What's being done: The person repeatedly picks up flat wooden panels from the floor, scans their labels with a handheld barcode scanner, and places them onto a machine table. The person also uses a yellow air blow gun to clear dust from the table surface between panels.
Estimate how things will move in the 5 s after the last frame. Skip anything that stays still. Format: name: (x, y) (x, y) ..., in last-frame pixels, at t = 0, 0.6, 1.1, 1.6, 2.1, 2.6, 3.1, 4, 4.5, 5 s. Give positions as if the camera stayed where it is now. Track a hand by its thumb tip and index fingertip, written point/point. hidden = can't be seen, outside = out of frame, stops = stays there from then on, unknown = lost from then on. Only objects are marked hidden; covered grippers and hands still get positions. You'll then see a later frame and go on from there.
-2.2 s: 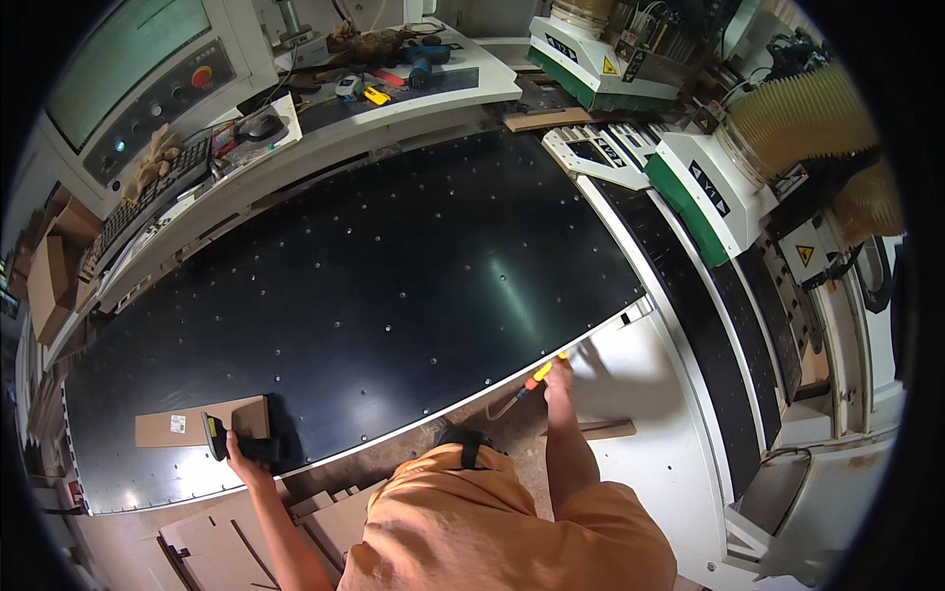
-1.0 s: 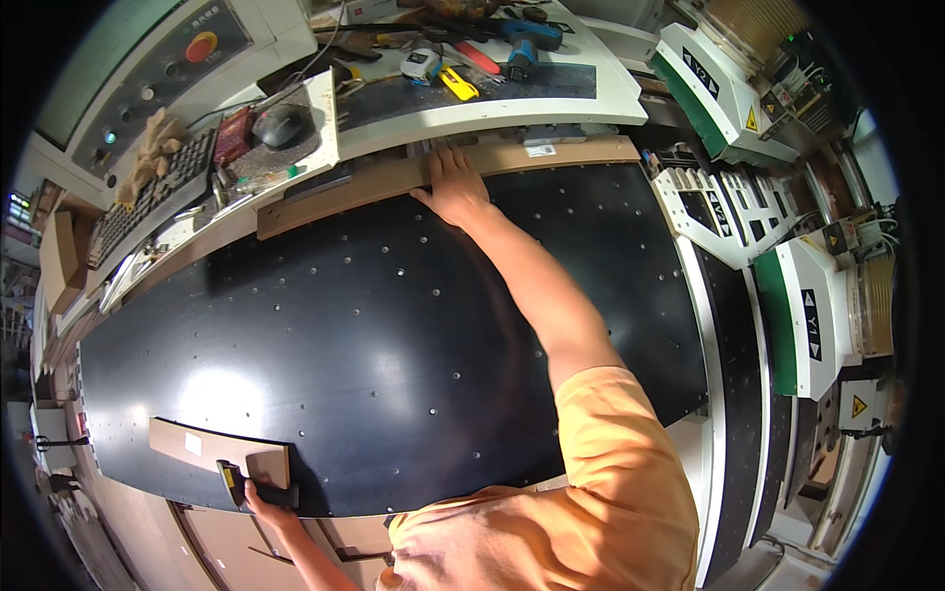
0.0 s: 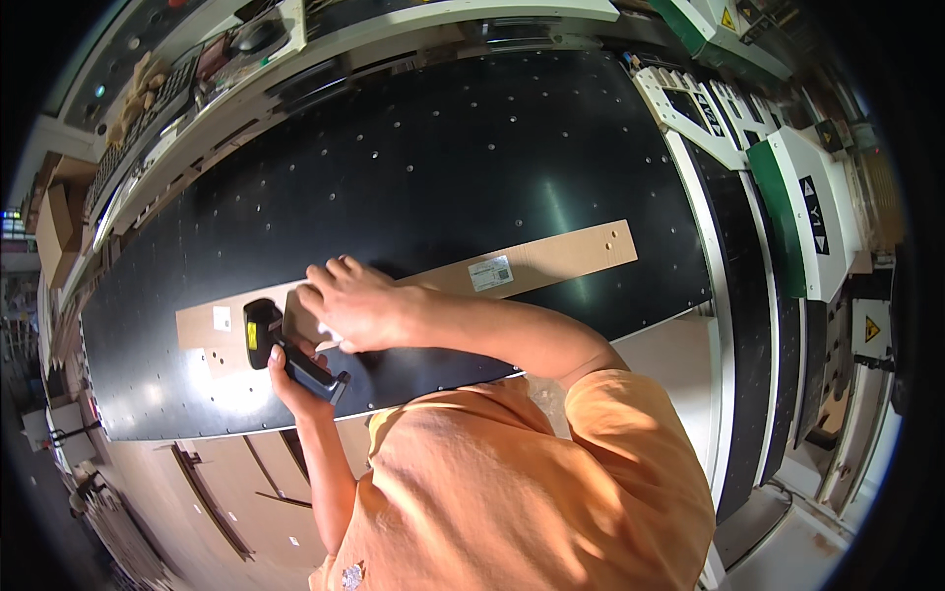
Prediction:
black handheld barcode scanner: (278, 346) (248, 422) (241, 419) (238, 422) (237, 424) (309, 449) outside outside outside (741, 590)
short wooden strip with label: (248, 315) (447, 140) (542, 46) (565, 47) (565, 47) (565, 47) hidden hidden hidden hidden
long wooden strip with label: (421, 293) (421, 293) (421, 293) (421, 293) (421, 293) (360, 319) (407, 582) outside outside outside
left hand: (273, 342)/(295, 339) (247, 419)/(263, 413) (238, 418)/(257, 416) (231, 422)/(248, 421) (234, 425)/(249, 422) (310, 450)/(316, 440) outside/(440, 590) outside outside outside
right hand: (339, 335)/(318, 293) (469, 162)/(479, 123) (513, 64)/(547, 55) (561, 70)/(580, 62) (559, 70)/(575, 63) (486, 324)/(468, 276) (474, 562)/(448, 548) outside outside outside

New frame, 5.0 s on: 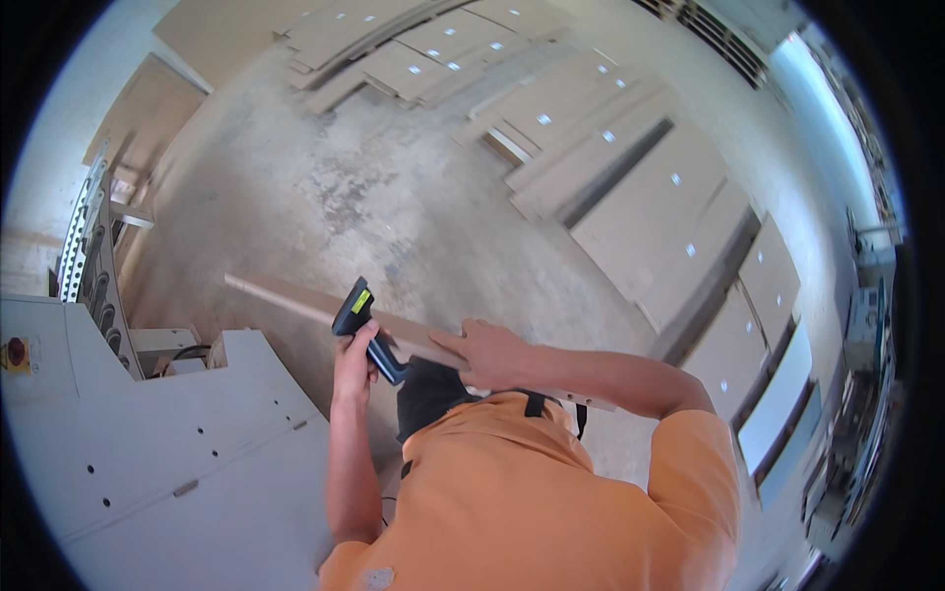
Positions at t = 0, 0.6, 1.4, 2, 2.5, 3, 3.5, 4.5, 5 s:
black handheld barcode scanner: (363, 322) (273, 122) (229, 99) (255, 58) (249, 61) (261, 49) (303, 43) (373, 305) (485, 496)
long wooden strip with label: (413, 338) (320, 148) (363, 28) outside outside outside outside hidden hidden
left hand: (372, 324)/(382, 336) (275, 116)/(284, 125) (230, 93)/(234, 99) (258, 55)/(259, 60) (255, 60)/(254, 67) (264, 47)/(262, 53) (302, 43)/(299, 50) (359, 300)/(364, 295) (474, 502)/(472, 487)
right hand: (468, 376)/(445, 330) (386, 158)/(407, 171) (350, 38)/(352, 50) outside/(375, 9) outside (326, 71)/(335, 76) (361, 90)/(367, 98) (296, 265)/(296, 260) (388, 373)/(386, 367)

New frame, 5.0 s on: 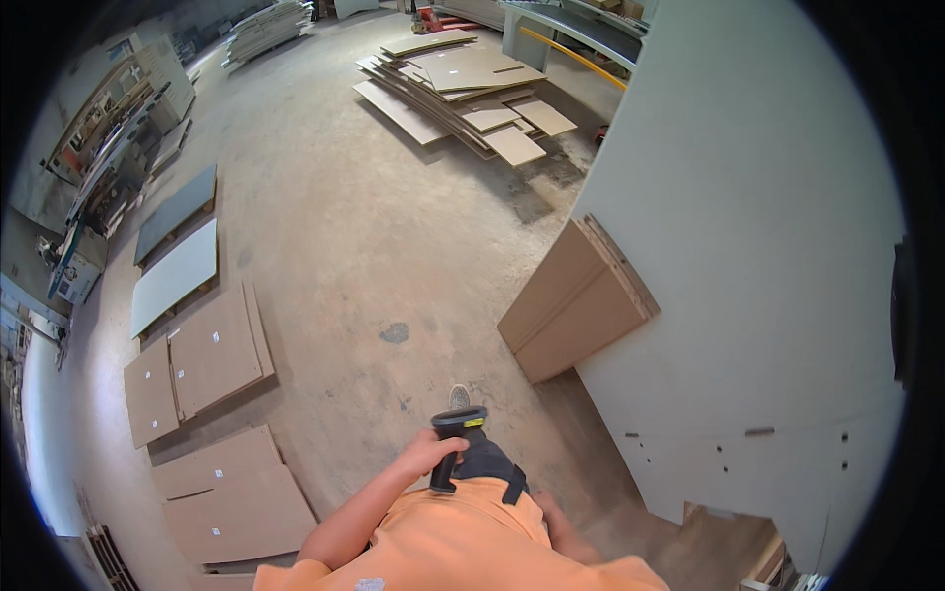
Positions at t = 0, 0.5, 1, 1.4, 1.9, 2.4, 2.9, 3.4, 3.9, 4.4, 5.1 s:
black handheld barcode scanner: (453, 436) (381, 225) (447, 106) (450, 86) (439, 95) (441, 89) (430, 84) (477, 45) hidden hidden hidden
large square wooden panel with label: (467, 69) (467, 69) (467, 69) (467, 69) (459, 68) (461, 68) (458, 70) (509, 30) (558, 43) (571, 41) (574, 44)
left hand: (464, 439)/(464, 446) (390, 225)/(391, 236) (453, 105)/(451, 113) (455, 86)/(453, 92) (443, 93)/(440, 100) (447, 88)/(445, 91) (437, 81)/(435, 88) (480, 46)/(484, 49) (549, 20)/(552, 24) (573, 23)/(574, 27) (582, 18)/(581, 22)
right hand: (527, 494)/(528, 497) (486, 239)/(488, 243) (524, 261)/(522, 270) (534, 151)/(534, 157) (548, 121)/(553, 125) (516, 75)/(519, 76) (495, 77)/(506, 84) (554, 23)/(560, 22) (586, 30)/(587, 27) (602, 37)/(599, 33) (622, 43)/(617, 38)

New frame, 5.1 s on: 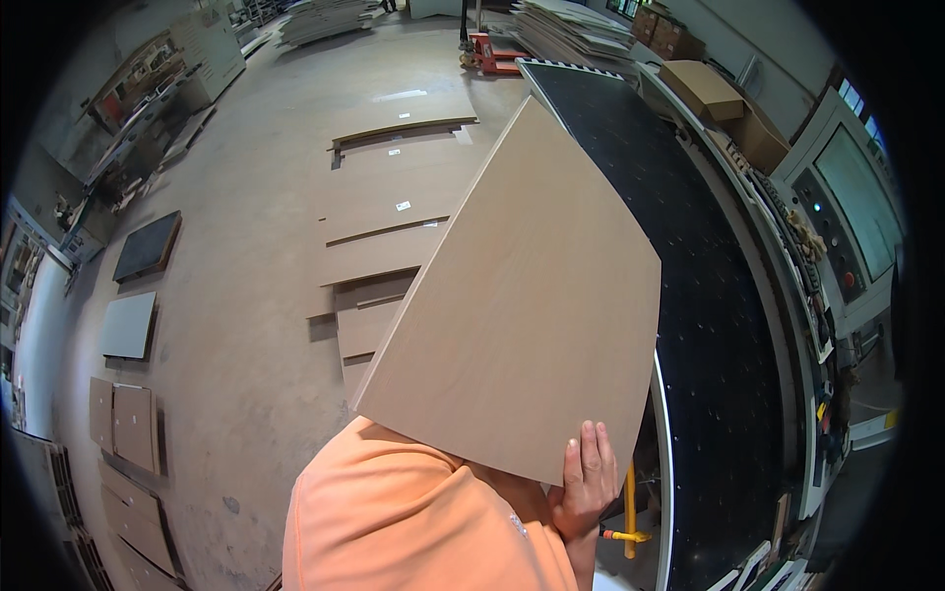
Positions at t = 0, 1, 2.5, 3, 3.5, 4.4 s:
black handheld barcode scanner: hidden (677, 351) (675, 328) (658, 261) (651, 255) (677, 284)
yellow air blow gun: (626, 536) (626, 536) (626, 536) (612, 529) (638, 587) (678, 459)
large square wooden panel with label: (524, 303) (711, 453) (709, 302) (676, 265) (675, 262) (686, 258)
left hand: (584, 226)/(586, 226) (671, 367)/(668, 355) (677, 335)/(669, 339) (662, 267)/(654, 273) (657, 260)/(648, 266) (683, 291)/(676, 296)
right hand: (571, 463)/(572, 440) (623, 531)/(625, 514) (600, 435)/(599, 433) (597, 524)/(597, 526) outside/(612, 581) (651, 484)/(620, 475)

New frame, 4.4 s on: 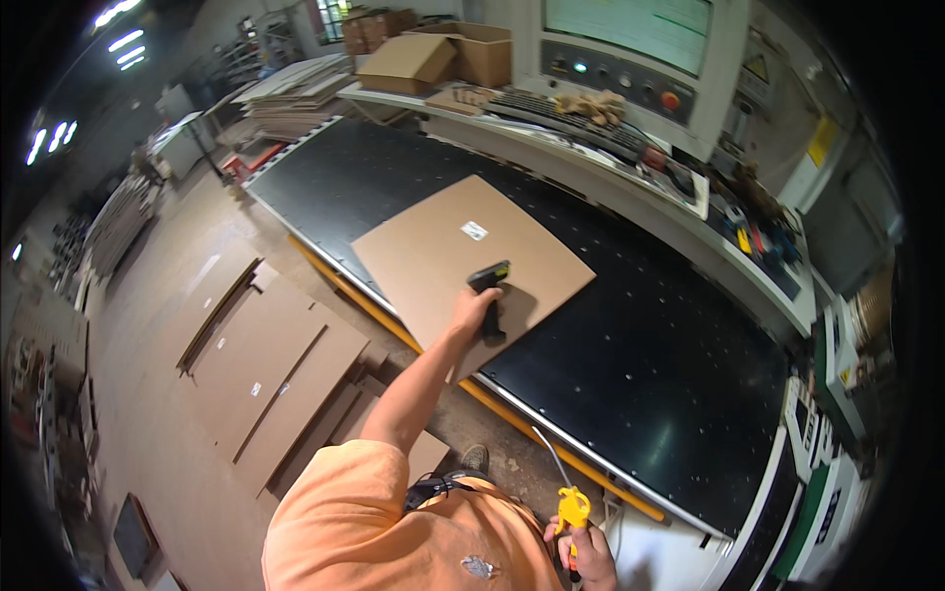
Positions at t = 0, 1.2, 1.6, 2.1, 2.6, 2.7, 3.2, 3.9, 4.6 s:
black handheld barcode scanner: (489, 290) (491, 289) (480, 282) (472, 277) (454, 281) (453, 281) (442, 285) (462, 279) (468, 279)
yellow air blow gun: (571, 516) (564, 519) (613, 508) (650, 568) (673, 585) (680, 553) (597, 431) (702, 522) (708, 482)
left hand: (499, 291)/(498, 299) (500, 292)/(496, 301) (488, 286)/(485, 298) (480, 278)/(478, 294) (459, 280)/(454, 299) (458, 282)/(456, 297) (450, 288)/(450, 294) (469, 280)/(466, 292) (475, 281)/(474, 292)
right hand: (582, 522)/(553, 522) (572, 526)/(547, 527) (601, 518)/(585, 523) (623, 562)/(627, 562) outside/(656, 577) (674, 562)/(659, 549) (594, 451)/(565, 464) (702, 525)/(685, 520) (705, 486)/(688, 485)

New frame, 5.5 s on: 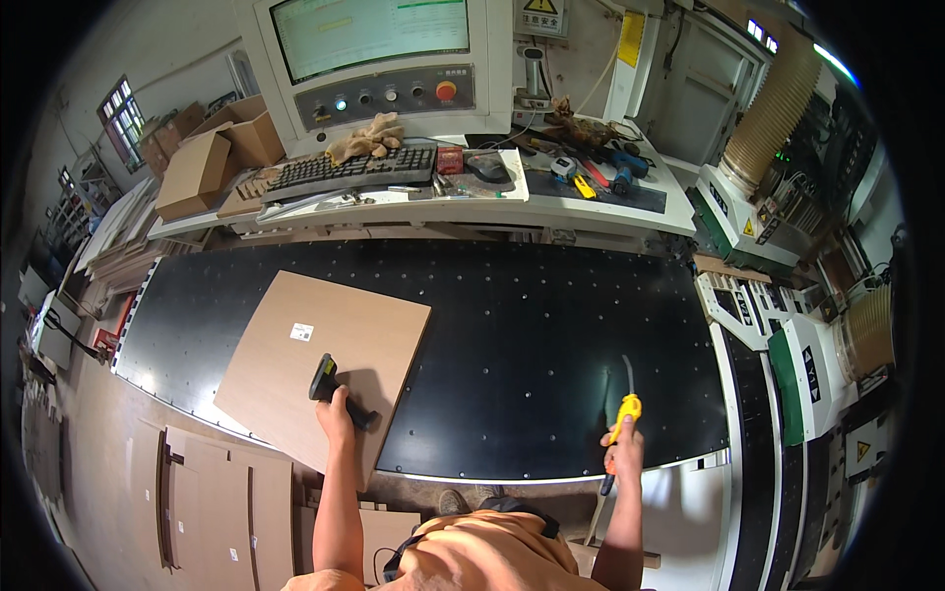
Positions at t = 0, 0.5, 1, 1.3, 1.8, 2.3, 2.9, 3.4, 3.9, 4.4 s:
black handheld barcode scanner: (331, 387) (324, 385) (326, 385) (332, 384) (354, 392) (381, 400) (484, 379) (474, 399) (321, 408) (303, 421)
yellow air blow gun: (626, 418) (650, 423) (692, 483) (597, 485) hidden hidden hidden hidden hidden hidden
short wooden strip with label: (731, 269) (731, 269) (731, 269) (731, 269) (731, 269) (610, 243) (622, 309) (529, 364) (435, 403) (408, 424)
large square wooden panel with label: (322, 365) (327, 356) (327, 356) (330, 360) (351, 360) (377, 361) (439, 355) (507, 353) (573, 356) (635, 309)
left hand: (342, 386)/(345, 392) (331, 384)/(336, 392) (334, 384)/(340, 393) (342, 384)/(346, 392) (363, 393)/(369, 402) (393, 402)/(397, 410) (497, 389)/(493, 386) (490, 410)/(486, 394) (326, 414)/(337, 415) (304, 422)/(319, 418)
right hand: (632, 416)/(615, 431) (646, 425)/(638, 436) (691, 477)/(680, 475) (625, 466)/(620, 468) (639, 375)/(651, 365) (568, 262)/(587, 239) (589, 331)/(601, 301) (532, 416)/(535, 383) (587, 423)/(603, 398) (590, 362)/(606, 346)

